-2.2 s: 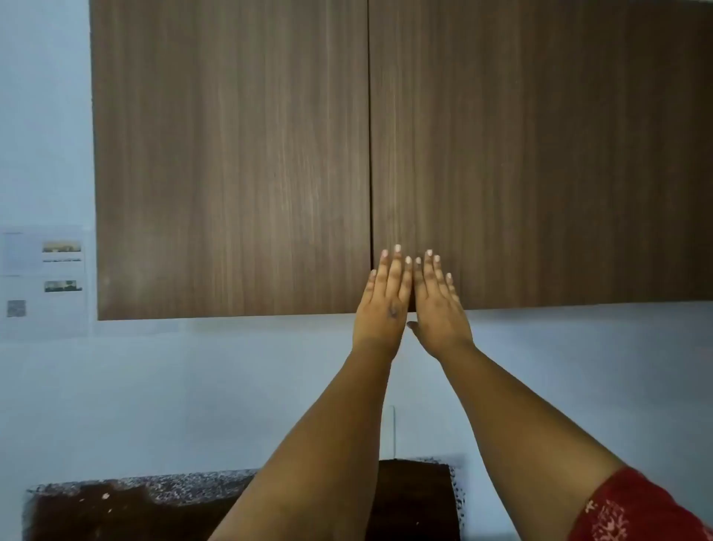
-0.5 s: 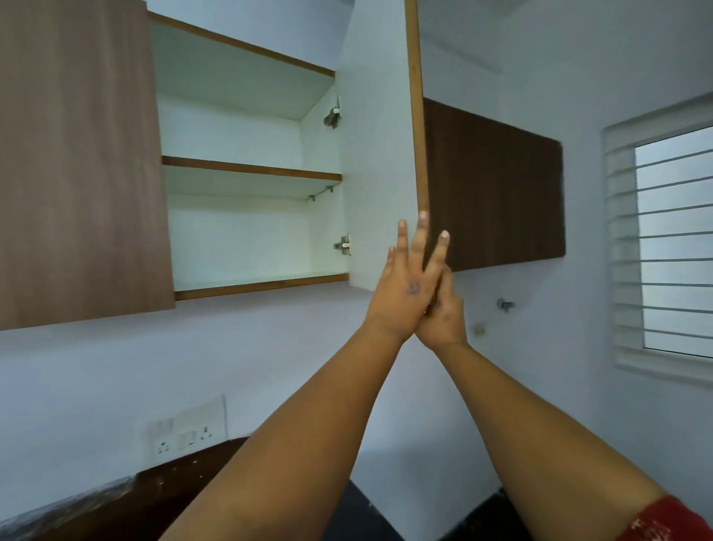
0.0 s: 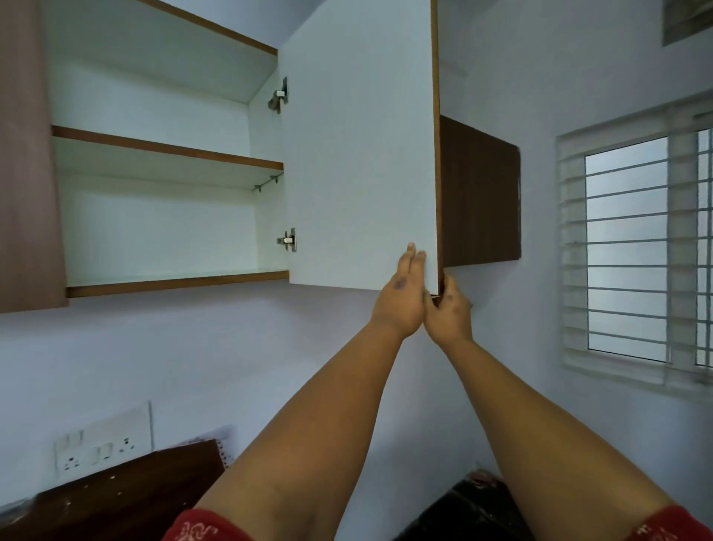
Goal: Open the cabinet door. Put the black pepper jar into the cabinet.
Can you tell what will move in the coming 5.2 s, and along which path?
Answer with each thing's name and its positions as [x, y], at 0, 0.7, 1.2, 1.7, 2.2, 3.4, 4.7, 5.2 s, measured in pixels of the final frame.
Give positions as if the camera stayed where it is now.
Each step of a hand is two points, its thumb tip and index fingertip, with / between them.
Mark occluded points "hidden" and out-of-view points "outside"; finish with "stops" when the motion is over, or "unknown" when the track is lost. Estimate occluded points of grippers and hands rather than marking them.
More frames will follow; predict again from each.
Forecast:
wooden cabinet door, right-hinged: [360, 145] [353, 185] [353, 185] [353, 185] [353, 185] [353, 185] [353, 185] hidden
wooden cabinet door, left-hinged: [29, 156] [29, 156] [29, 156] outside outside hidden hidden hidden
left hand: [426, 280]/[422, 245] [271, 286]/[237, 248] [56, 317]/[14, 257] [31, 294]/[6, 244] [14, 299]/outside unknown
right hand: [419, 285]/[432, 273] [283, 285]/[299, 244] [75, 296]/[110, 262] [43, 249]/[65, 249] [13, 253]/[39, 256] unknown

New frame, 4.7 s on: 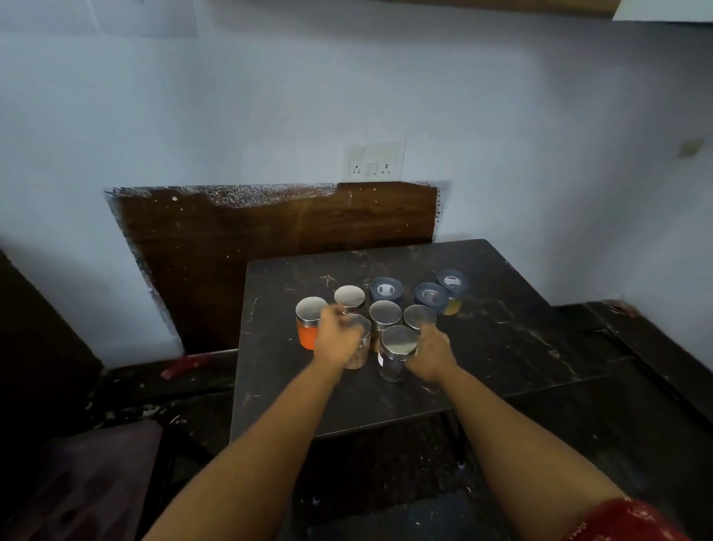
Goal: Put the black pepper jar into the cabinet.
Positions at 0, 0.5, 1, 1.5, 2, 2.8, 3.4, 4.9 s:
black pepper glass jar with steel lid: [397, 352] [396, 348] [409, 318] [398, 270] [393, 261] [388, 258] [399, 248] outside
left hand: [356, 325]/[349, 313] [396, 354]/[376, 329] [429, 335]/[399, 322] [395, 254]/[397, 269] [378, 238]/[364, 263] [369, 251]/[366, 264] [377, 255]/[385, 257] outside
right hand: [399, 362]/[417, 326] [393, 360]/[398, 325] [396, 296]/[416, 299] [391, 254]/[379, 268] [388, 244]/[380, 255] [405, 254]/[395, 249] [411, 244]/[391, 252] outside

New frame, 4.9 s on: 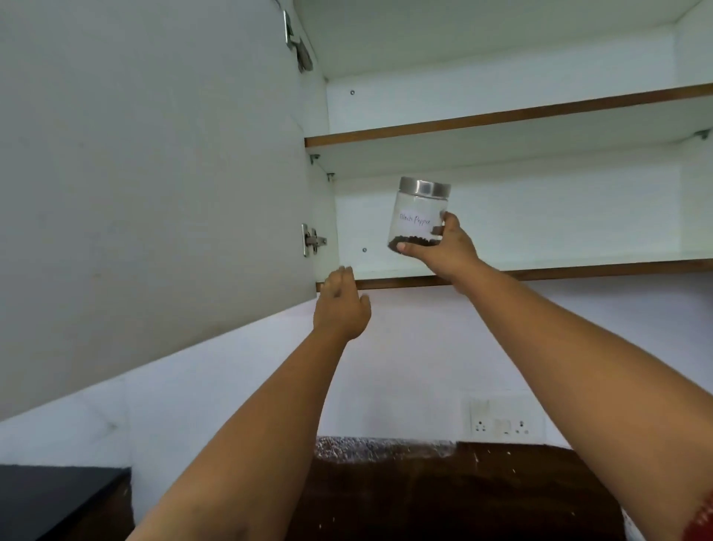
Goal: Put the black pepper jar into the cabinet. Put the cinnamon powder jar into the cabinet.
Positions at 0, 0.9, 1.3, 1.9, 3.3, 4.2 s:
black pepper glass jar with steel lid: [419, 215] [346, 253] stops
left hand: [361, 292]/[346, 265] [345, 313]/[341, 270] [346, 313]/[341, 270] [345, 311]/[342, 270] [399, 417]/[371, 375] outside
right hand: [396, 245]/[438, 213] [338, 274]/[360, 265] [338, 273]/[357, 268] [339, 274]/[358, 275] [468, 393]/[481, 374] outside

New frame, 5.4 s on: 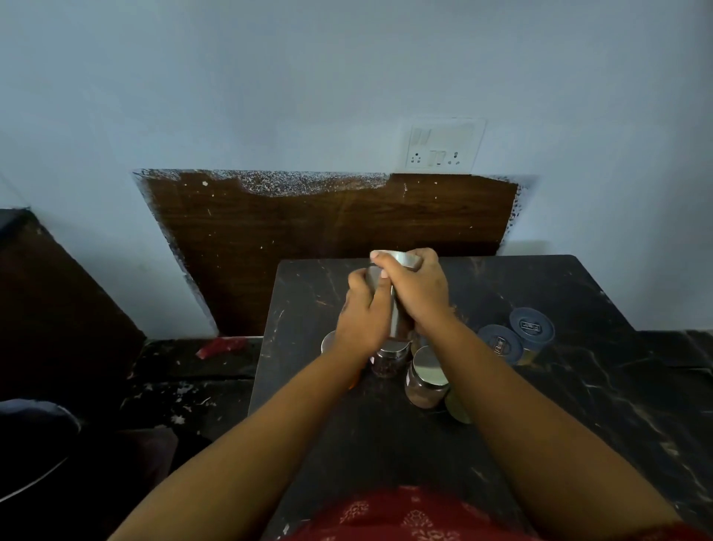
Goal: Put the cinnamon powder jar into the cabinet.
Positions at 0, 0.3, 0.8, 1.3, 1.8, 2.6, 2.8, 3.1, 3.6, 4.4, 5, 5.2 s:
cinnamon powder glass jar with steel lid: [391, 297] [383, 279] [381, 267] [370, 238] [367, 65] outside outside outside outside outside outside outside
left hand: [383, 270]/[373, 270] [359, 252]/[392, 267] [352, 237]/[383, 249] [337, 214]/[370, 224] [310, 17]/[321, 43] outside outside outside outside outside outside outside
right hand: [377, 251]/[399, 257] [382, 237]/[392, 243] [415, 228]/[384, 240] [402, 200]/[395, 208] [334, 98]/[383, 41] outside outside unknown

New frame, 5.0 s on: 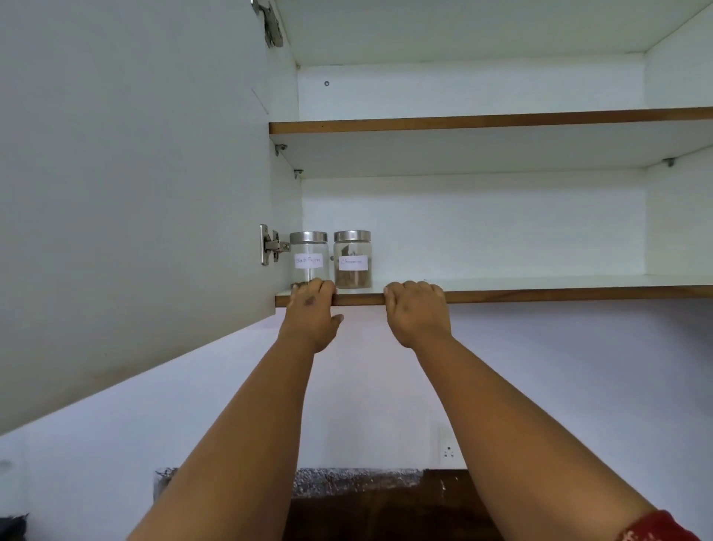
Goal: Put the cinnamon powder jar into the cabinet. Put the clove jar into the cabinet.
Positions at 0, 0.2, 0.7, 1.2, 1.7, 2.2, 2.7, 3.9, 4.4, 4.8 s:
clove glass jar with steel lid: outside outside outside outside outside outside outside outside outside [515, 512]
left hand: [346, 312]/[333, 293] [362, 344]/[332, 292] outside outside outside outside outside outside outside [518, 514]/[487, 501]
right hand: [392, 288]/[391, 292] [405, 324]/[407, 300] outside outside outside outside outside outside outside outside/[541, 479]

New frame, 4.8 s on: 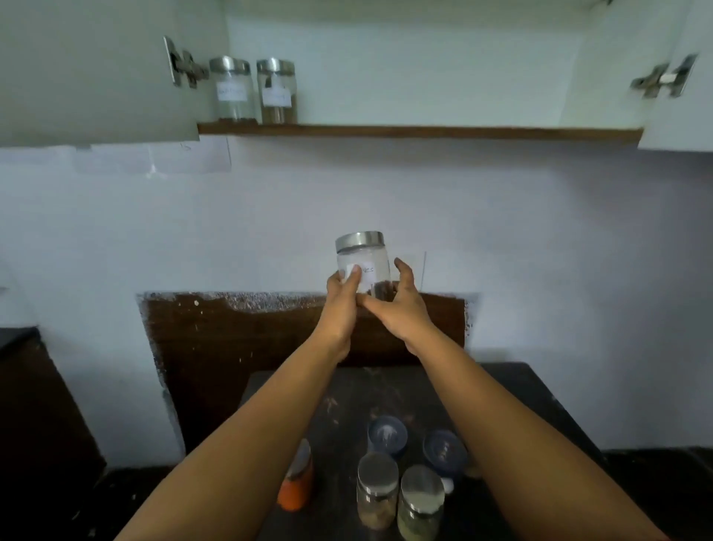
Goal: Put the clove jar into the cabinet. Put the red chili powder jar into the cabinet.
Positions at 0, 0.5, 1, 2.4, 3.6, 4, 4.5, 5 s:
clove glass jar with steel lid: [364, 269] [333, 65] [319, 99] [320, 108] stops
red chili powder glass jar with steel lid: [295, 477] hidden hidden hidden [294, 463] [325, 412] [335, 393] [348, 398]
left hand: [361, 265]/[355, 270] [309, 76]/[303, 75] [291, 149]/[276, 117] [296, 172]/[275, 118] [307, 468]/[282, 434] [325, 393]/[318, 388] [335, 395]/[328, 395] [326, 375]/[347, 387]
right hand: [354, 291]/[392, 257] [310, 91]/[356, 62] [298, 122]/[335, 110] [310, 111]/[342, 125] [349, 436]/[356, 414] [324, 424]/[337, 416] [358, 382]/[348, 396] [366, 379]/[354, 392]

